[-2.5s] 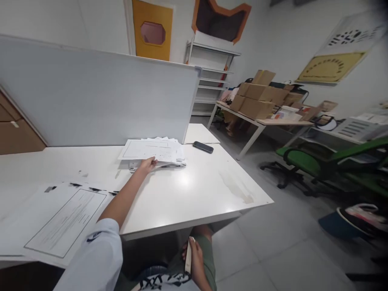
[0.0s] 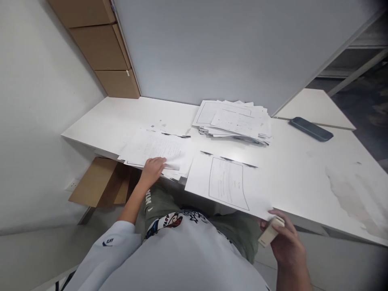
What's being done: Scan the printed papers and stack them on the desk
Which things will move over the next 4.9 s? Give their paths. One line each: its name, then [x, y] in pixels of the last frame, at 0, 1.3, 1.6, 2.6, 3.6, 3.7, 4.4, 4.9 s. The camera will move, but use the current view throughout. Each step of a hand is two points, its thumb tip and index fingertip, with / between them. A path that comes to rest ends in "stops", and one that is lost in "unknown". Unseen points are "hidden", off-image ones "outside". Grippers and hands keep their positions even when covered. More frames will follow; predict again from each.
cream stapler: [270, 231] hidden hidden [278, 227] [275, 229] [283, 230] [283, 228] [263, 259]
paper with lines of text: [159, 151] [217, 173] [216, 172] [222, 168] [222, 177] [226, 180] [231, 183] [234, 172]
left hand: [165, 165]/[168, 162] [213, 194]/[225, 179] [207, 183]/[223, 179] [212, 184]/[230, 183] [195, 188]/[207, 197] [193, 185]/[204, 195] [204, 181]/[216, 186] [210, 179]/[225, 181]
right hand: [272, 222]/[270, 213] [302, 118]/[307, 114] [300, 118]/[302, 113] [277, 213]/[272, 194] [266, 210]/[260, 199] [272, 212]/[267, 202] [271, 210]/[268, 200] [257, 240]/[256, 233]

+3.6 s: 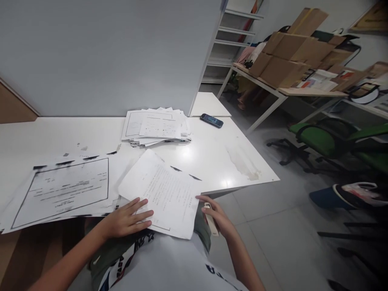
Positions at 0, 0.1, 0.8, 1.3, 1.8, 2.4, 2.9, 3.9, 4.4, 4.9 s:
cream stapler: [211, 221] [216, 219] [215, 218] [211, 257] [191, 231] [176, 228] [175, 223] [173, 220] [196, 228] [200, 230]
paper with lines of text: [162, 194] [166, 195] [171, 196] [173, 182] [169, 177] [166, 182] [167, 184] [170, 180] [160, 57] [162, 129]
left hand: [138, 220]/[151, 226] [134, 219]/[147, 225] [145, 208]/[158, 207] [154, 200]/[168, 194] [160, 199]/[169, 186] [160, 210]/[167, 195] [158, 213]/[169, 200] [155, 212]/[167, 199] [108, 126]/[93, 98] [156, 142]/[162, 132]
right hand: [202, 208]/[197, 198] [205, 207]/[202, 199] [205, 206]/[201, 197] [203, 241]/[202, 233] [190, 212]/[185, 213] [172, 214]/[171, 211] [172, 206]/[171, 212] [173, 205]/[172, 211] [199, 212]/[197, 215] [206, 215]/[201, 218]

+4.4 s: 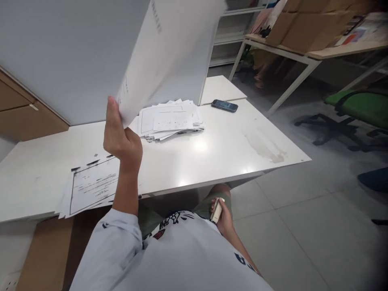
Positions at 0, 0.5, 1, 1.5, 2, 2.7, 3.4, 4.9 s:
cream stapler: [216, 211] [220, 213] [204, 220] [189, 222] [195, 207] [227, 208] [226, 208] [193, 215]
paper with lines of text: [164, 49] [173, 121] [178, 122] stops
thick-bordered certificate paper: [94, 185] [94, 185] [101, 190] [135, 191] [145, 187] [180, 189] [182, 184] [183, 178]
printed form with round seal: hidden hidden hidden [98, 195] [98, 195] [104, 189] [84, 172] [77, 181]
left hand: [127, 122]/[112, 99] [169, 135]/[173, 124] [143, 195]/[127, 182] [158, 206]/[156, 192] [146, 205]/[140, 192] [108, 206]/[117, 194] [79, 189]/[71, 197] [168, 200]/[184, 193]
right hand: [218, 197]/[216, 200] [225, 199]/[221, 202] [193, 210]/[193, 208] [181, 206]/[181, 208] [184, 200]/[190, 186] [220, 195]/[224, 189] [219, 197]/[224, 186] [190, 205]/[188, 203]

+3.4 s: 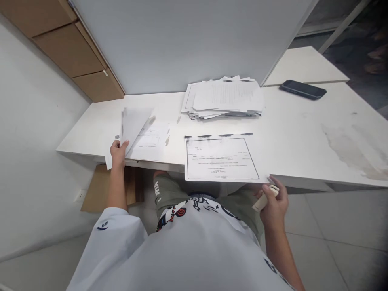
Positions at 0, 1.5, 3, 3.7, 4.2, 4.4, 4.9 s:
cream stapler: [265, 198] [225, 191] [254, 203] [257, 203] [252, 201] [252, 202] [217, 190]
thick-bordered certificate paper: [222, 158] [226, 152] [244, 65] [226, 92] stops
printed form with round seal: [135, 128] [130, 132] [130, 132] [130, 132] [127, 135] [126, 136] [193, 145]
left hand: [128, 141]/[123, 145] [199, 172]/[218, 171] [199, 88]/[204, 78] [208, 111]/[208, 97] unknown
right hand: [261, 184]/[270, 177] [225, 182]/[221, 180] [255, 196]/[252, 195] [260, 197]/[252, 198] [253, 194]/[247, 195] [252, 195]/[249, 197] [217, 183]/[214, 181]

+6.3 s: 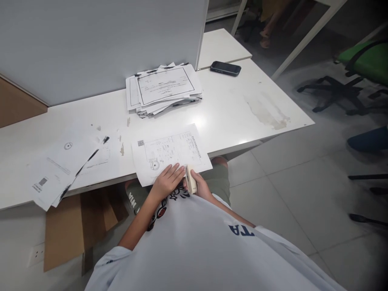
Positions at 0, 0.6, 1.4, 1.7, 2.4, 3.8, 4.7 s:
cream stapler: [190, 180] [183, 183] [209, 185] [216, 186] [217, 188] [188, 185] [186, 179]
printed form with round seal: [171, 152] [156, 147] [156, 83] [158, 90] stops
paper with QR code and emblem: [62, 165] [62, 165] [62, 165] [62, 165] [64, 171] [176, 151] [178, 153]
left hand: [178, 179]/[186, 172] [154, 161]/[164, 151] [165, 105]/[165, 92] [119, 136]/[116, 126] [87, 161]/[89, 159] [181, 172]/[189, 156] [175, 171]/[182, 159]
right hand: [191, 169]/[186, 176] [182, 175]/[175, 178] unknown

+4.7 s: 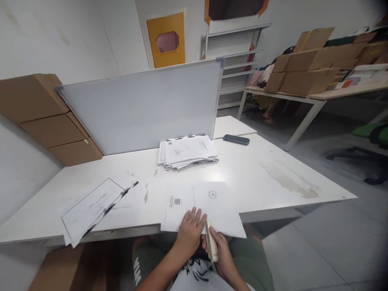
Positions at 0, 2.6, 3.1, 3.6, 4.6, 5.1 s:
cream stapler: [211, 242] hidden outside outside [218, 246] [216, 248]
paper with QR code and emblem: [201, 208] [194, 156] stops
bordered certificate paper with smudged edge: [95, 209] [97, 213] [102, 212] [120, 187] [209, 204] [209, 207]
left hand: [198, 230]/[206, 216] [100, 214]/[91, 214] [108, 212]/[97, 209] [110, 201]/[108, 203] [207, 231]/[213, 212] [206, 233]/[212, 212]

